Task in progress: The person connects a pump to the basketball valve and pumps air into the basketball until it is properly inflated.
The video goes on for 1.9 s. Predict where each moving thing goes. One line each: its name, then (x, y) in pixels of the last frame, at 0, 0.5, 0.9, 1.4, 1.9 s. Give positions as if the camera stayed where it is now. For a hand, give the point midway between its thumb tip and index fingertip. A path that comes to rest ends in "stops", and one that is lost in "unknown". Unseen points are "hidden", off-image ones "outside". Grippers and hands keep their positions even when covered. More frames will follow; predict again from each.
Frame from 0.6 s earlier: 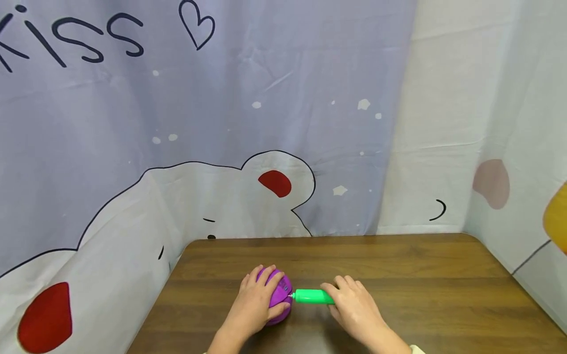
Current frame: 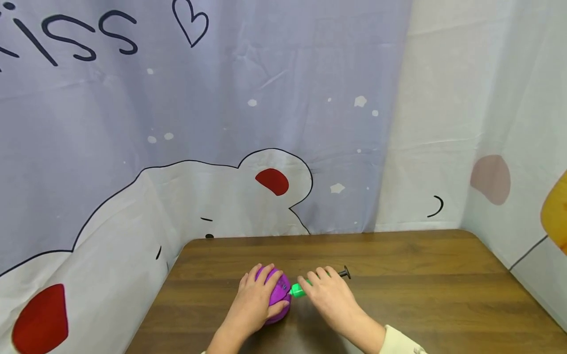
green hand pump with black handle: (317, 283) (320, 285) (325, 286) (361, 278) hidden
right hand: (305, 283) (308, 284) (318, 281) (349, 271) unknown

